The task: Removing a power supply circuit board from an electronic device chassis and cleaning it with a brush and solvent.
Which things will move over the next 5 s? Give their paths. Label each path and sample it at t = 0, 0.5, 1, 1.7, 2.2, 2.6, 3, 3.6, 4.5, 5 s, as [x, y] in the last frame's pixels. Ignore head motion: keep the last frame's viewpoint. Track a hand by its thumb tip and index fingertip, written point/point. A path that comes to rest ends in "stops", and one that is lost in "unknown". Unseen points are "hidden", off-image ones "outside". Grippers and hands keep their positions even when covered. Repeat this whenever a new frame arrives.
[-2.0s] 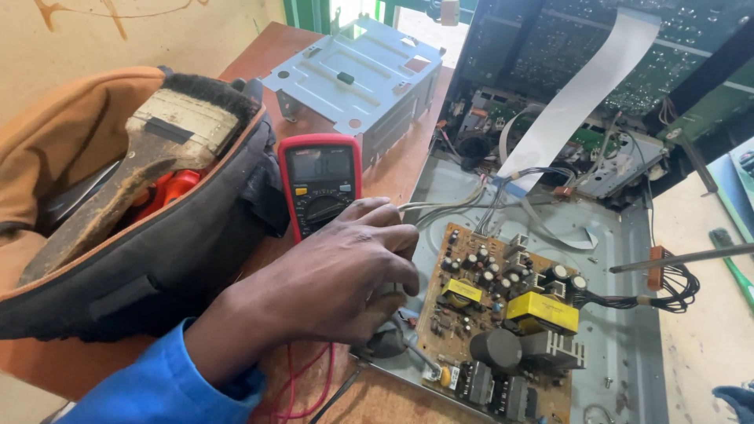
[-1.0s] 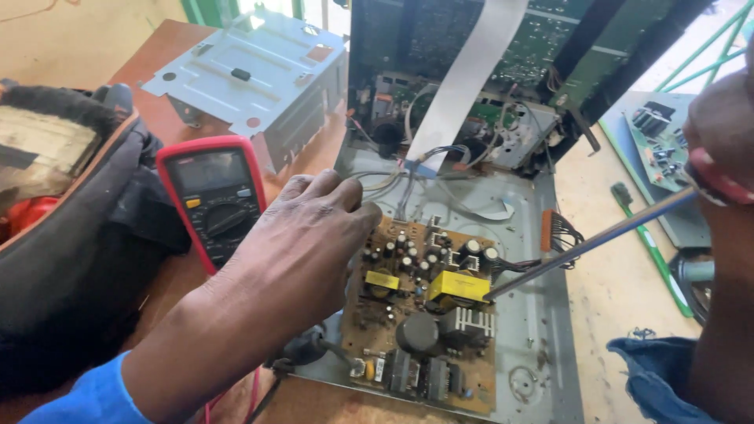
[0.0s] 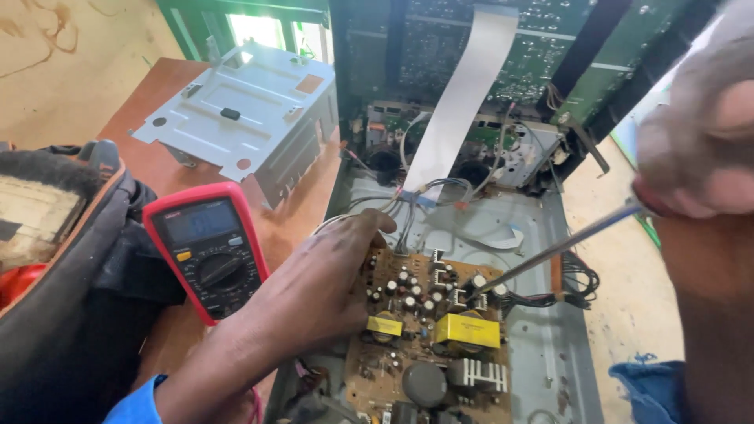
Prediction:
stars-and-stripes screwdriver: [624, 212] [536, 228] [526, 206] [549, 260] [571, 230] hidden [520, 250] [511, 231] [592, 254] [516, 219]
left hand: [351, 287]/[391, 234] [366, 296]/[389, 240] [358, 298]/[391, 232] [363, 298]/[393, 225] [373, 277]/[420, 246] [482, 329]/[495, 353] [481, 317]/[500, 317] [481, 314]/[487, 315] [525, 317]/[473, 310] [503, 306]/[458, 292]
right hand: outside/[721, 129] [598, 150]/[492, 179] [594, 165]/[477, 179] [700, 100]/[602, 169] [738, 67]/[620, 95] unknown

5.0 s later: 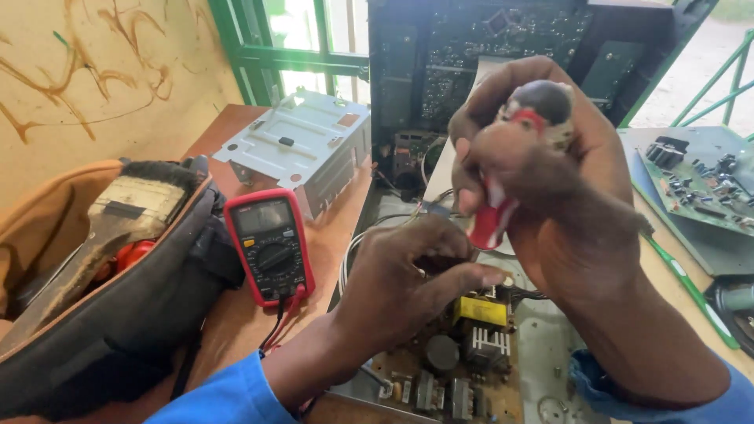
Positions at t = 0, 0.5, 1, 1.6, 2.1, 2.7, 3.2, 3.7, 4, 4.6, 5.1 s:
stars-and-stripes screwdriver: [501, 194] [500, 150] [519, 148] [527, 165] [524, 154] [513, 158] [497, 149] [508, 150] [504, 156] [482, 135] [481, 136]
left hand: [501, 277]/[465, 269] [470, 263]/[471, 257] [479, 269]/[482, 255] [481, 275]/[473, 272] [481, 257]/[486, 274] [495, 277]/[476, 257] [459, 261]/[468, 241] [475, 278]/[464, 256] [465, 278]/[467, 272] [466, 262]/[449, 258] [467, 266]/[456, 257]
right hand: [482, 155]/[482, 117] [438, 177]/[461, 132] [433, 168]/[463, 122] [436, 184]/[459, 133] [455, 167]/[472, 105] [432, 183]/[452, 118] [438, 173]/[457, 118] [422, 181]/[445, 125] [412, 188]/[438, 136] [442, 172]/[449, 125] [434, 168]/[440, 132]

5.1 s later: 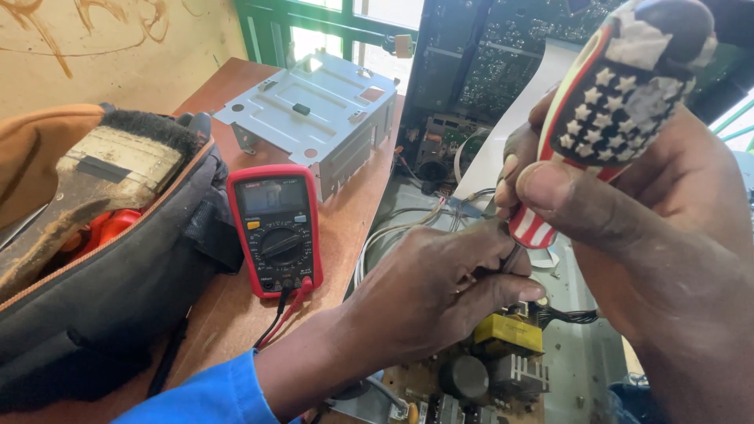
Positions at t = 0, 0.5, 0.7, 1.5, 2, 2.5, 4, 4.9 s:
stars-and-stripes screwdriver: [589, 135] [595, 147] [598, 148] [427, 100] [417, 99] [449, 123] [662, 169] [532, 364]
brown power supply circuit board: [474, 356] [474, 356] [474, 356] [474, 356] [474, 356] [474, 356] [474, 356] [454, 352]
left hand: [533, 290]/[517, 277] [534, 296]/[516, 281] [535, 296]/[519, 282] [494, 191]/[476, 196] [486, 186]/[467, 183] [499, 201]/[485, 213] [450, 246]/[426, 247] [455, 235]/[437, 243]
right hand: [530, 170]/[529, 123] [526, 181]/[526, 124] [532, 185]/[531, 118] [471, 307]/[466, 274] [586, 222]/[576, 216] [557, 260]/[569, 266] [711, 90]/[682, 108] [458, 400]/[540, 340]

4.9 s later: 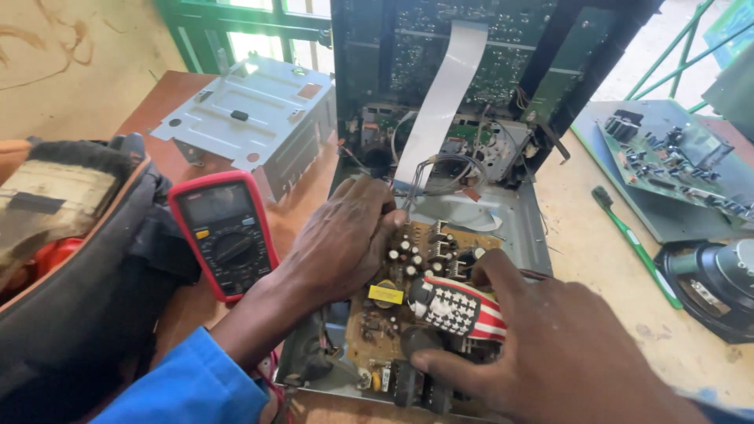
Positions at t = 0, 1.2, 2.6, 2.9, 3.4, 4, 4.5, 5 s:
stars-and-stripes screwdriver: [477, 316] [472, 278] [453, 286] [449, 285] [451, 288] [445, 290] stops
brown power supply circuit board: [412, 318] [417, 315] [427, 333] [426, 333] [428, 334] [426, 336] [432, 339] [428, 334]
black power cord with white connector: [312, 367] [312, 367] outside outside outside outside outside outside
left hand: [398, 212]/[384, 222] [392, 217]/[377, 226] [369, 363]/[348, 393] [367, 379]/[329, 383] [372, 367]/[326, 379] [376, 376]/[337, 398] [375, 369]/[340, 392] [381, 376]/[346, 391]
right hand: [416, 359]/[484, 294] [450, 307]/[460, 275] [427, 313]/[453, 273] [424, 313]/[447, 265] [426, 311]/[443, 266] [420, 316]/[436, 262] [426, 313]/[444, 283] [418, 316]/[448, 285]

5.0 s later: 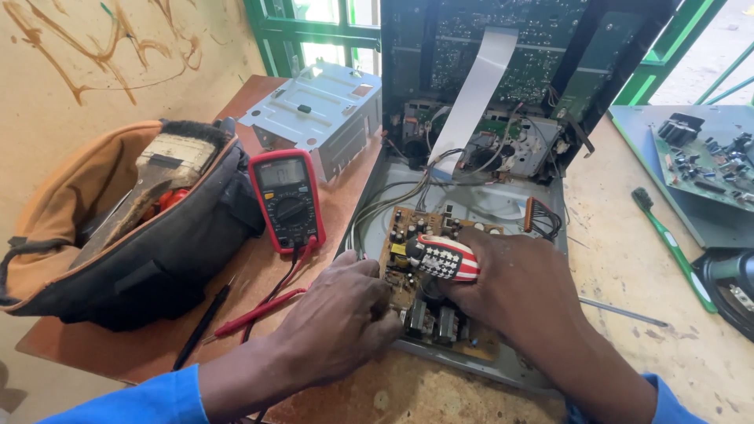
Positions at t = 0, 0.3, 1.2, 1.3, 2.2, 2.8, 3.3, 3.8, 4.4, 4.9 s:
stars-and-stripes screwdriver: [462, 263] [459, 264] [455, 264] [454, 264] [465, 251] [349, 305] [355, 283] [458, 94] outside hidden
brown power supply circuit board: [438, 286] [438, 287] [437, 287] [437, 287] [434, 288] [405, 301] stops
black power cord with white connector: [262, 415] [269, 406] [283, 381] [283, 384] [314, 338] [322, 348] [329, 325] [313, 264] outside outside
left hand: [397, 318]/[368, 327] [393, 309]/[373, 317] [398, 315]/[356, 316] [399, 314]/[354, 318] [361, 259]/[359, 286] [331, 348]/[322, 327] [323, 317]/[332, 333] outside unknown
right hand: [436, 280]/[466, 257] [435, 282]/[467, 259] [438, 277]/[470, 265] [435, 280]/[468, 264] [459, 272]/[474, 232] [378, 312]/[365, 310] [377, 289]/[360, 296] [442, 145]/[420, 145] outside unknown

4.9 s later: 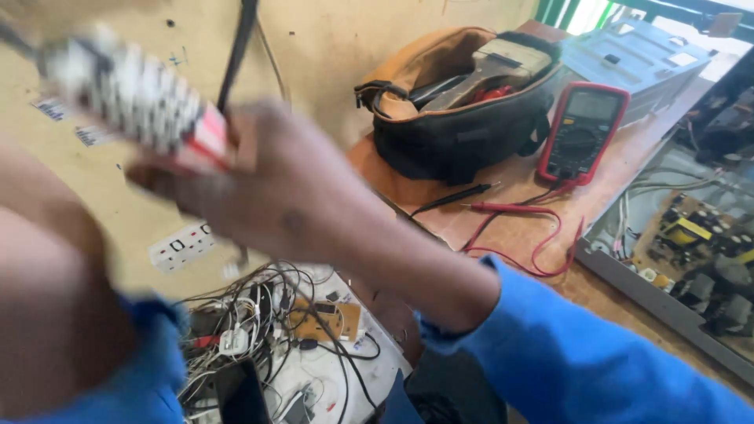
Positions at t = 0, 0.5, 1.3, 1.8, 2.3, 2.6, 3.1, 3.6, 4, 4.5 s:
stars-and-stripes screwdriver: [171, 118] [218, 112] [255, 278] [368, 307] [656, 186] outside outside outside outside outside
brown power supply circuit board: [707, 265] [707, 265] [707, 265] [707, 265] [707, 265] [707, 265] [707, 265] outside outside outside
black power cord with white connector: [242, 47] [79, 205] [213, 210] [255, 270] hidden hidden hidden hidden hidden hidden
left hand: [114, 208]/[127, 267] [168, 208]/[197, 232] [133, 227]/[157, 234] [216, 301]/[201, 310] [502, 200]/[505, 197] [635, 293]/outside [692, 324]/outside [752, 309]/[748, 227] [736, 240]/[747, 204] [743, 227]/[726, 235]
right hand: [136, 180]/[189, 205] [200, 182]/[204, 168] [254, 296]/[251, 272] [339, 337]/[336, 341] [613, 204]/[622, 234] outside outside unknown

